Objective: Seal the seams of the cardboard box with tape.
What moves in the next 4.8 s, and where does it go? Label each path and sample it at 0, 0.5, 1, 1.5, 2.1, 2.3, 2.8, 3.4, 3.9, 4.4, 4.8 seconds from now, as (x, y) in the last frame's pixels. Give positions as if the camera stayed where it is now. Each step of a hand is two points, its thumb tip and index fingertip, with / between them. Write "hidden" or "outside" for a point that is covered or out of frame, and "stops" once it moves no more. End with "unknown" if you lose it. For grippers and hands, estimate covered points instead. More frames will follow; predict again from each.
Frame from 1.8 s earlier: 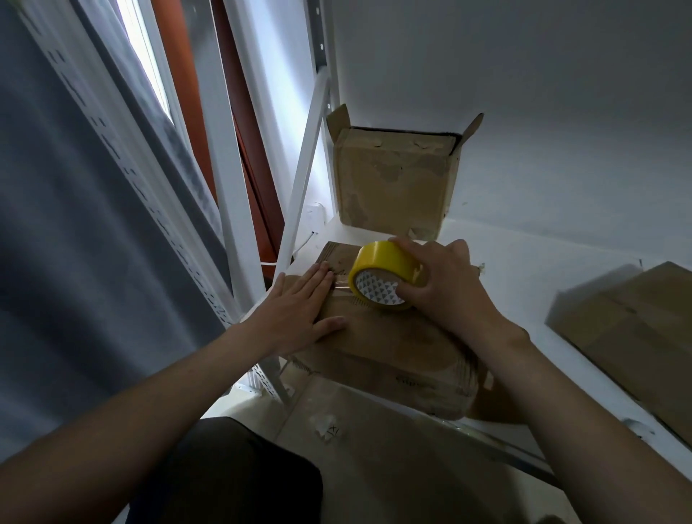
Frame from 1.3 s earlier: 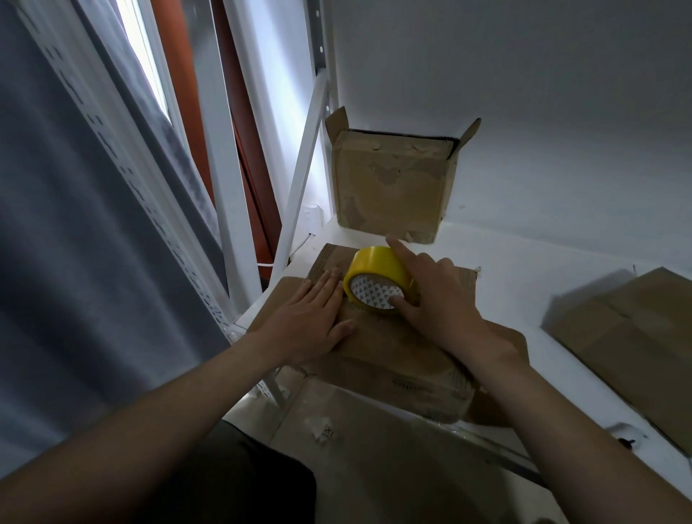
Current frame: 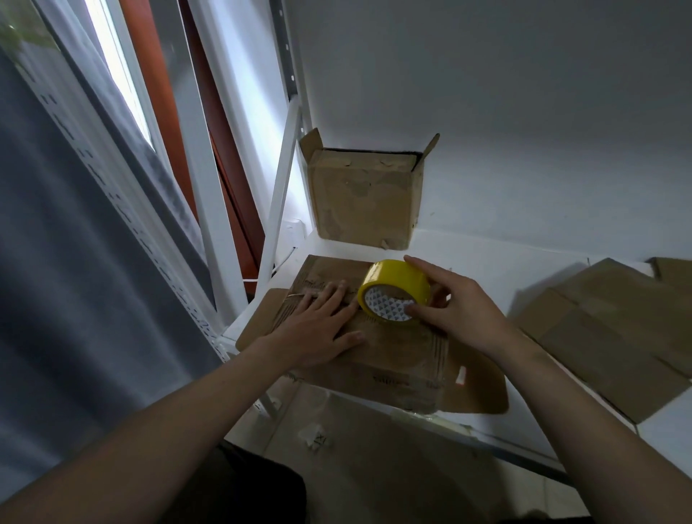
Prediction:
yellow tape roll: (394, 292) (440, 306) (464, 307) (466, 312) (565, 354) (550, 351) (517, 358) (448, 471) stops
stained cardboard box with center seam: (363, 335) (360, 334) (363, 334) (365, 334) (371, 332) (370, 331) (369, 329) (365, 327) (377, 337) (435, 327) (446, 299)
left hand: (361, 333)/(360, 294) (361, 331)/(356, 292) (387, 335)/(382, 294) (410, 341)/(399, 302) (407, 344)/(396, 300) (405, 342)/(395, 299) (446, 342)/(421, 301) (426, 382)/(434, 326) (390, 413)/(388, 357) (391, 361)/(409, 332) (398, 319)/(419, 300)
right hand: (404, 305)/(408, 254) (433, 298)/(424, 258) (446, 300)/(433, 255) (435, 298)/(420, 264) (499, 319)/(470, 300) (507, 331)/(473, 312) (488, 348)/(456, 321) (448, 319)/(433, 306) (443, 375)/(430, 350) (458, 373)/(454, 343) (468, 331)/(468, 309)

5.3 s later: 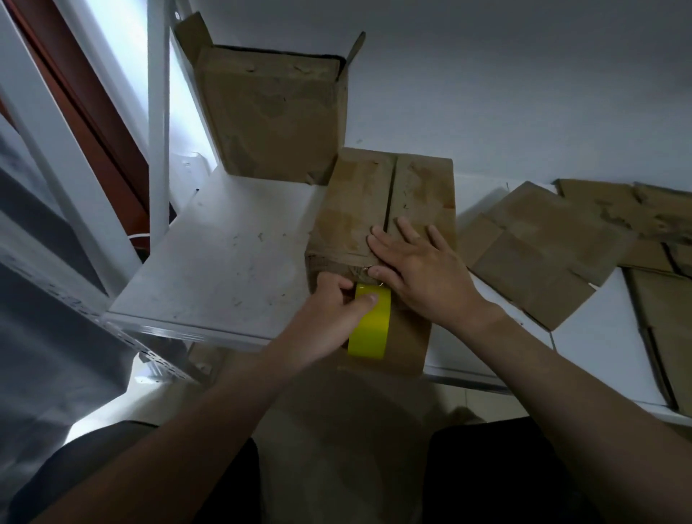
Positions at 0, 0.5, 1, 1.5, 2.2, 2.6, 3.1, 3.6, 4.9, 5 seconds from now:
yellow tape roll: (370, 322) (374, 357) (369, 380) (366, 376) (397, 389) (445, 408) (449, 410) (393, 376) (381, 380) (389, 395)
small white box cutter: (511, 333) (511, 333) (511, 333) (511, 333) (516, 335) (519, 337) (519, 319) (416, 278) (409, 305) (429, 312)
left hand: (378, 293)/(353, 284) (387, 312)/(372, 308) (379, 328)/(371, 334) (372, 321)/(368, 323) (367, 311)/(359, 325) (374, 301)/(355, 330) (380, 312)/(355, 329) (382, 317)/(365, 329) (390, 340)/(381, 337) (390, 345)/(383, 340)
right hand: (373, 267)/(370, 234) (374, 267)/(370, 235) (371, 274)/(370, 233) (374, 287)/(371, 231) (440, 287)/(449, 237) (523, 337)/(506, 325) (508, 327)/(519, 340) (407, 281)/(408, 271) (404, 313)/(403, 303) (419, 316)/(420, 304)

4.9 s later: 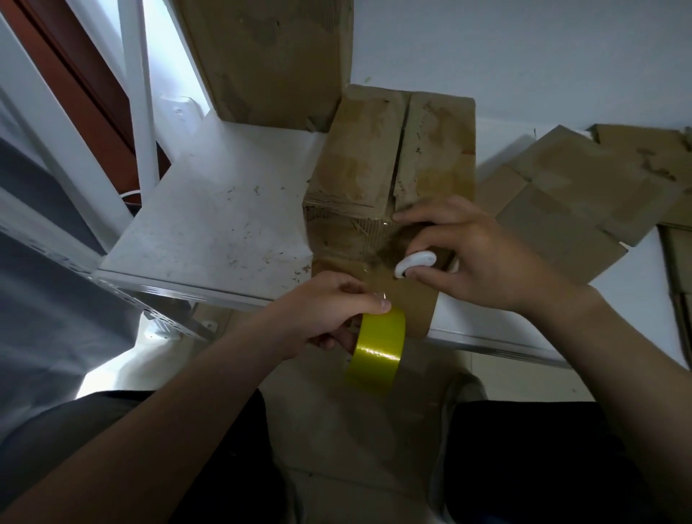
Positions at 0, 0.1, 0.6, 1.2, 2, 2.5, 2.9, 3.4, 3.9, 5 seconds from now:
yellow tape roll: (377, 348) (378, 355) (368, 358) (362, 355) (354, 362) (335, 345) (327, 342) (331, 331) (350, 301) (438, 255)
stained cardboard box with center seam: (391, 178) (391, 178) (391, 178) (392, 185) (393, 178) (394, 180) (394, 184) (392, 177) (406, 191) (406, 191)
small white box cutter: (415, 264) (436, 271) (498, 308) hidden hidden (491, 297) stops
left hand: (393, 301)/(383, 298) (392, 307)/(385, 302) (379, 310)/(374, 307) (374, 309)/(374, 299) (368, 313)/(364, 313) (343, 293)/(343, 290) (334, 290)/(332, 292) (337, 280)/(336, 279) (348, 254)/(334, 238) (364, 206)/(369, 218)
right hand: (409, 273)/(409, 262) (426, 276)/(427, 263) (486, 306)/(503, 308) (400, 209)/(396, 178) (371, 242)/(382, 192) (372, 243)/(382, 190) (381, 236)/(377, 190) (368, 247)/(387, 205) (372, 245)/(374, 225) (438, 283)/(420, 236)

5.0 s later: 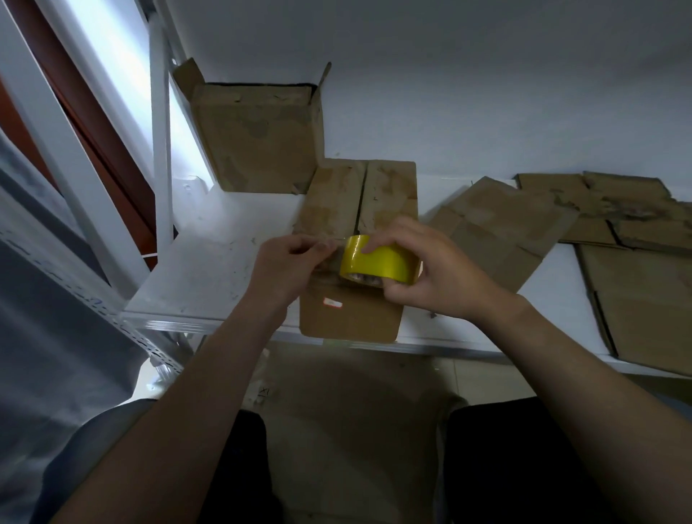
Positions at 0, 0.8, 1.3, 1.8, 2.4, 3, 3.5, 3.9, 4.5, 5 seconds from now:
yellow tape roll: (378, 261) (447, 254) (453, 252) (442, 248) (436, 246) (433, 266) (430, 266) (446, 259) stops
left hand: (330, 237)/(333, 244) (289, 220)/(287, 227) (272, 232)/(271, 237) (270, 231)/(275, 232) (287, 234)/(293, 237) (275, 260)/(280, 266) (325, 246)/(325, 224) (357, 268)/(360, 233) (315, 234)/(290, 213) (361, 260)/(330, 215)
right hand: (381, 281)/(365, 250) (446, 279)/(424, 255) (457, 279)/(433, 263) (438, 271)/(421, 258) (431, 270)/(421, 256) (428, 286)/(417, 271) (420, 281)/(420, 263) (348, 267)/(355, 232) (361, 265)/(388, 225) (356, 247)/(384, 248)

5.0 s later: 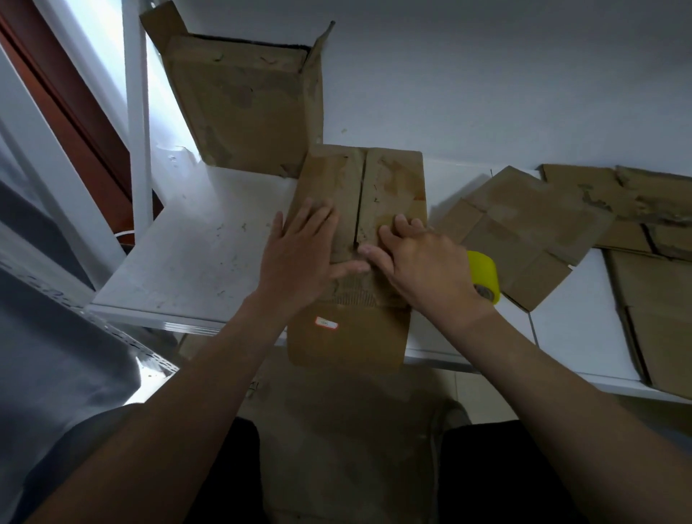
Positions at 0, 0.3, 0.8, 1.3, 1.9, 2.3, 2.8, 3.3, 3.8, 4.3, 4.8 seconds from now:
yellow tape roll: (479, 278) (479, 278) (479, 278) (460, 290) (495, 293) (494, 285) (391, 334) (348, 327) stops
stained cardboard box with center seam: (357, 227) (357, 227) (358, 223) (363, 222) (376, 218) (369, 216) (355, 225) (345, 223) stops
left hand: (369, 264)/(333, 206) (356, 268)/(308, 197) (322, 250)/(261, 229) (357, 259)/(367, 234) (437, 257)/(427, 235) (424, 262)/(417, 236) (342, 286)/(349, 259) (312, 286)/(313, 244) (299, 285)/(297, 228) (302, 273)/(296, 230) (288, 260)/(286, 228)
right hand: (364, 249)/(395, 248) (371, 274)/(382, 233) (375, 271)/(380, 227) (416, 267)/(423, 228) (455, 261)/(475, 286) (443, 259)/(464, 276) (374, 299)/(372, 287) (349, 302)/(356, 307) (348, 299)/(354, 306) (351, 298)/(361, 308) (351, 293)/(364, 308)

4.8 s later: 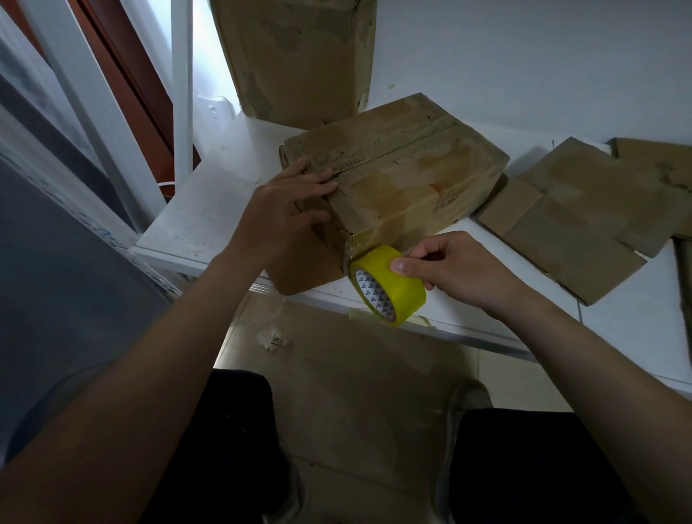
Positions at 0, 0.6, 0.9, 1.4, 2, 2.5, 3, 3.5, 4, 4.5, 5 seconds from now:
yellow tape roll: (387, 285) (391, 287) (390, 289) (394, 289) (394, 295) (398, 297) (397, 299) (402, 318) (379, 318) (374, 310) (366, 311)
small white box cutter: (495, 296) (495, 296) (495, 296) (486, 292) (389, 240) (376, 245) (408, 247) (459, 284) (416, 279) (416, 279) hidden
left hand: (326, 218)/(326, 184) (382, 265)/(368, 275) (391, 267)/(358, 267) (392, 267)/(362, 259) (387, 277)/(366, 261) (391, 278)/(370, 262) (391, 282)/(370, 267) (406, 292)/(386, 274) (391, 294)/(374, 270) (380, 285)/(367, 264) (371, 285)/(357, 264)
right hand: (391, 257)/(402, 273) (402, 263)/(402, 271) (473, 269)/(473, 272) (486, 294)/(503, 288) (387, 250)/(384, 237) (375, 252)/(372, 243) (405, 260)/(405, 249) (452, 292)/(466, 276) (387, 233)/(387, 192) (365, 262)/(361, 190) (348, 250)/(357, 189)

